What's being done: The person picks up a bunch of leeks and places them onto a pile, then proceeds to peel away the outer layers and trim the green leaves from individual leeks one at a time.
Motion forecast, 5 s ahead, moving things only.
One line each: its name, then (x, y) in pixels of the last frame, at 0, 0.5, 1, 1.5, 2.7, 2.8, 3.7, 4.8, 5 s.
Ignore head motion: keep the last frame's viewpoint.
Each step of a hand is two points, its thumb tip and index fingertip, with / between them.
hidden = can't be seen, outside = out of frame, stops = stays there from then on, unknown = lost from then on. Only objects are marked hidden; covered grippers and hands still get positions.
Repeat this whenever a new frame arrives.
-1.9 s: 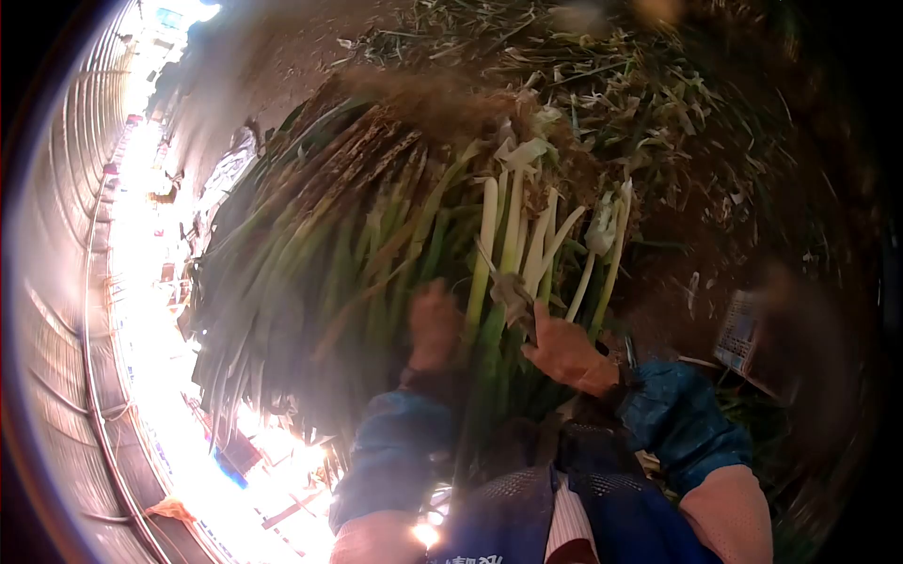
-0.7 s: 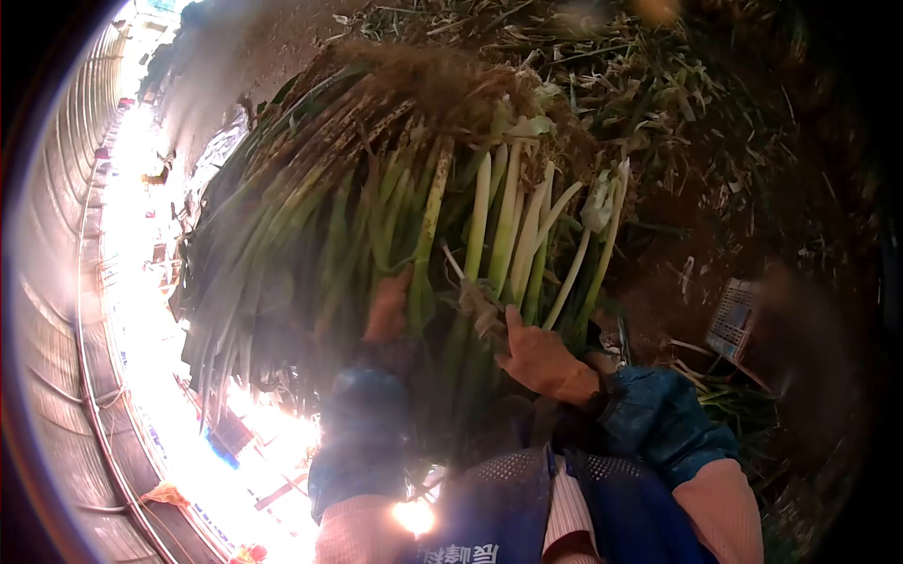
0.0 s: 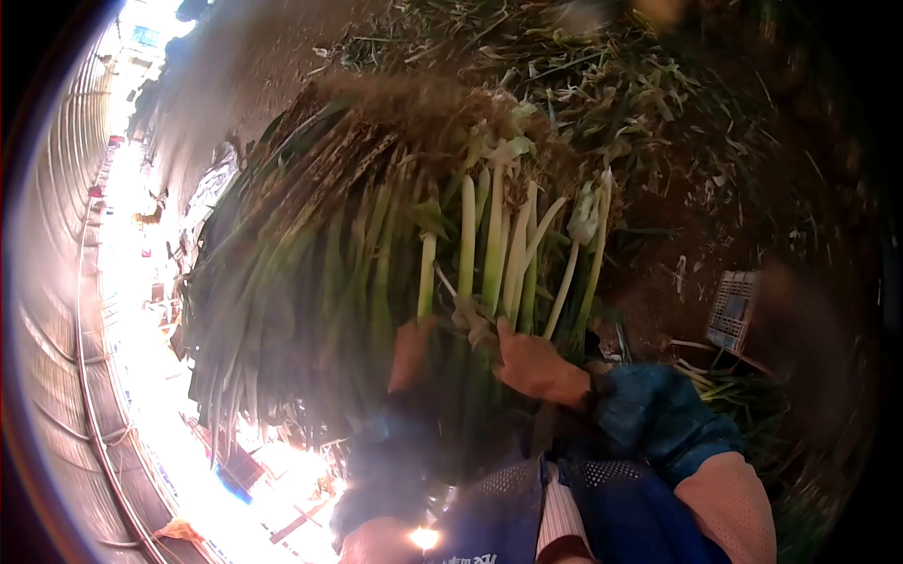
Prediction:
air peeling gun with metal nozzle: (476, 324) (496, 287) (510, 245) (539, 228) (448, 322) (456, 344) (472, 321) (475, 282) (503, 284)
leek: (425, 303) (454, 299) (488, 283) (504, 281) (455, 291) (455, 291) (455, 291) (455, 291) hidden
leek: hidden hidden hidden hidden (400, 273) (402, 275) (405, 291) (431, 305) (465, 277)
left hand: (431, 319)/(429, 322) (450, 332)/(446, 334) (464, 330)/(462, 320) (475, 323)/(462, 324) (416, 298)/(394, 287) (416, 300)/(395, 286) (406, 296)/(391, 283) (444, 338)/(427, 325) (472, 309)/(463, 299)
right hand: (502, 364)/(509, 332) (510, 335)/(526, 295) (518, 287)/(531, 253) (548, 269)/(562, 236) (475, 372)/(481, 333) (483, 388)/(490, 346) (495, 366)/(505, 322) (495, 327)/(507, 292) (516, 339)/(537, 295)

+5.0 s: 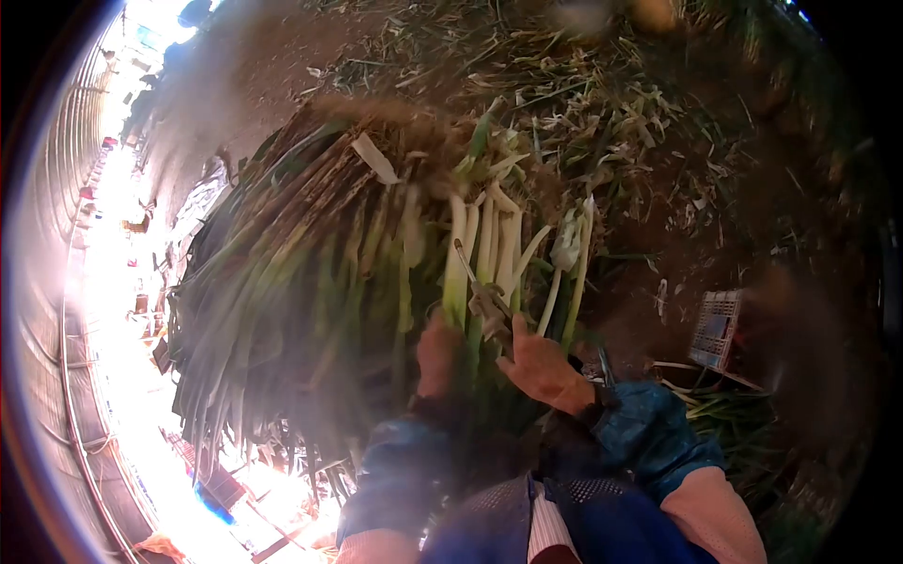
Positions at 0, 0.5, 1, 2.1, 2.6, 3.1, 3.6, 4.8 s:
air peeling gun with metal nozzle: (488, 307) (475, 319) (469, 354) (434, 317) (416, 264) (465, 330) (471, 350) (455, 382)
leek: hidden hidden (398, 300) (407, 327) (412, 330) (445, 316) (448, 304) (448, 304)
left hand: (458, 332)/(449, 322) (339, 281)/(326, 283) (412, 320)/(394, 310) (423, 371)/(412, 371) (433, 391)/(421, 383) (458, 368)/(455, 350) (393, 349)/(389, 345) (411, 340)/(389, 321)
right hand: (501, 360)/(521, 317) (493, 363)/(501, 331) (491, 401)/(503, 355) (461, 358)/(467, 327) (432, 298)/(443, 257) (487, 367)/(495, 330) (491, 395)/(501, 360) (485, 427)/(492, 381)

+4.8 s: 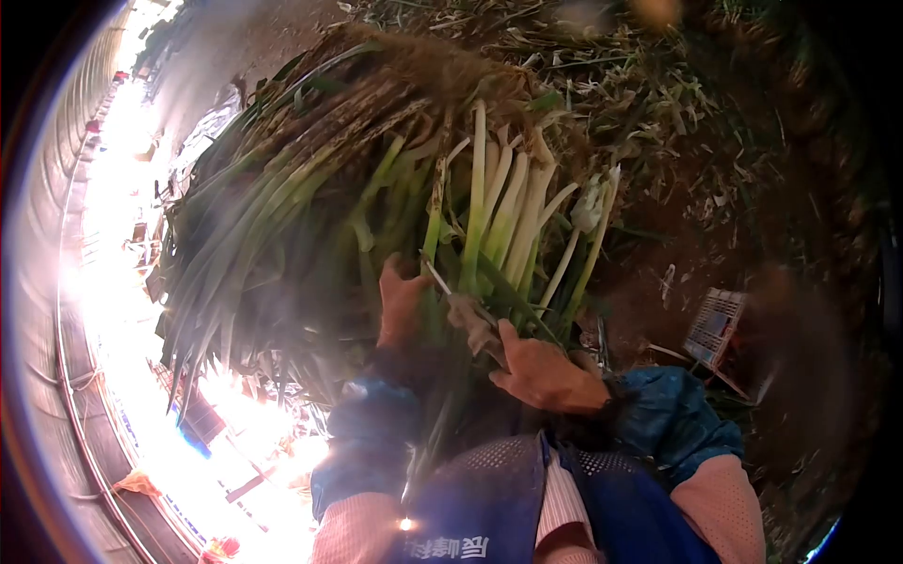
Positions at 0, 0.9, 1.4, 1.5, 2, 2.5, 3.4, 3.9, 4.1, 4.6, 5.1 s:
air peeling gun with metal nozzle: (471, 323) (464, 304) (486, 212) (486, 204) (512, 222) (519, 200) (516, 177) (529, 203) (544, 196) (508, 244) (477, 293)
leek: (429, 251) (417, 260) (448, 239) (453, 248) (468, 254) (484, 247) (489, 230) (489, 238) (492, 267) (489, 251) (489, 251)
left hand: (426, 273)/(403, 252) (417, 278)/(398, 251) (455, 281)/(451, 258) (460, 292)/(457, 268) (472, 304)/(468, 274) (483, 292)/(474, 266) (484, 281)/(474, 249) (487, 289)/(477, 263) (488, 320)/(477, 293) (366, 229)/(361, 221) (429, 249)/(417, 237)
right hand: (497, 376)/(510, 327) (490, 357)/(504, 307) (506, 257)/(518, 217) (502, 248)/(513, 212) (523, 263)/(541, 232) (531, 244)/(547, 216) (531, 216)/(544, 189) (539, 241)/(556, 215) (545, 236)/(567, 207) (517, 292)/(530, 256) (500, 346)/(514, 296)

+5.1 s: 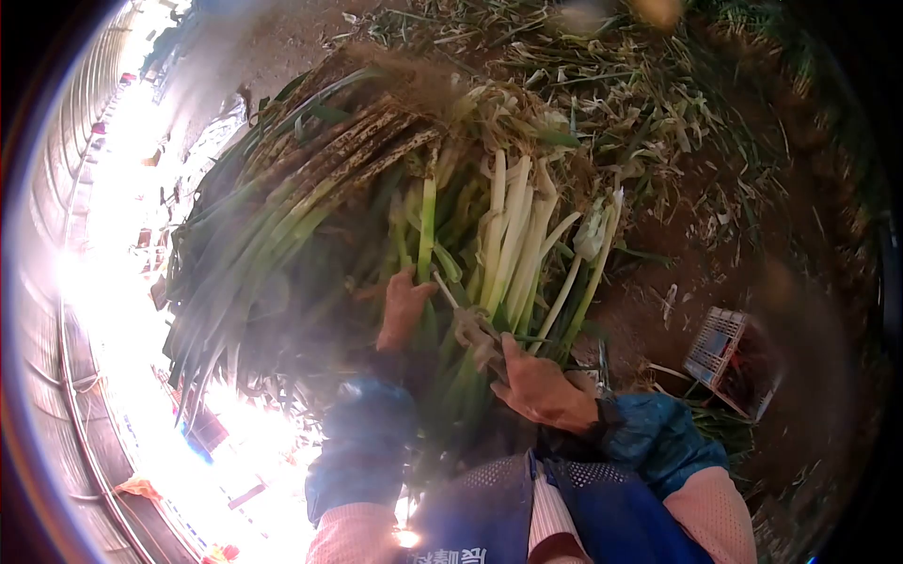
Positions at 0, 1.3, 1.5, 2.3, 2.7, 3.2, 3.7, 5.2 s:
air peeling gun with metal nozzle: (476, 336) (518, 256) (526, 290) (520, 311) (549, 232) (469, 252) (486, 301) (483, 292)
leek: (425, 257) (463, 292) (488, 302) (497, 280) (486, 322) (477, 330) (477, 330) hidden
leek: hidden hidden hidden hidden hidden (393, 230) (393, 230) (437, 291)
left hand: (430, 286)/(418, 273) (466, 354)/(453, 320) (484, 358)/(472, 332) (474, 331)/(471, 305) (476, 382)/(474, 359) (395, 253)/(397, 240) (404, 294)/(392, 286) (413, 337)/(410, 322)
right hand: (496, 387)/(511, 338) (520, 302)/(538, 270) (535, 335)/(557, 298) (532, 351)/(554, 306) (547, 272)/(565, 247) (472, 288)/(489, 252) (500, 355)/(516, 321) (496, 341)/(512, 309)

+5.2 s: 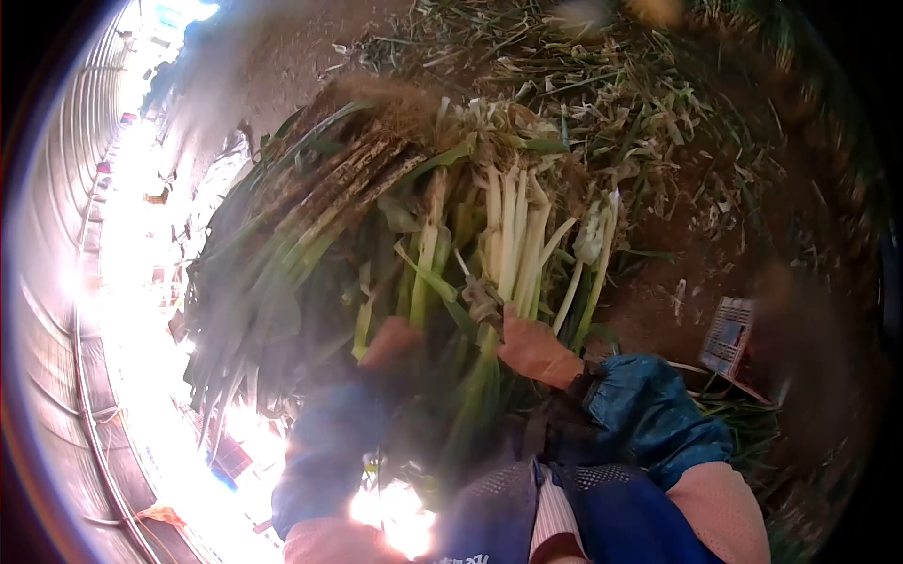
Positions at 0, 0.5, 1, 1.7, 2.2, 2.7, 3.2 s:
air peeling gun with metal nozzle: (481, 302) (460, 305) (439, 275) (496, 259) (503, 261) (521, 259) (467, 322)
leek: (419, 296) (422, 349) (416, 351) (447, 292) (424, 261) (387, 316) (387, 316)
left hand: (420, 351)/(417, 336) (435, 403)/(441, 399) (431, 418)/(436, 408) (437, 362)/(423, 349) (463, 342)/(445, 319) (398, 321)/(402, 310) (318, 283)/(293, 258)
right hand: (497, 347)/(511, 315) (487, 343)/(496, 319) (465, 314)/(472, 285) (516, 305)/(526, 274) (514, 312)/(532, 273) (527, 307)/(548, 263) (487, 375)/(490, 323)

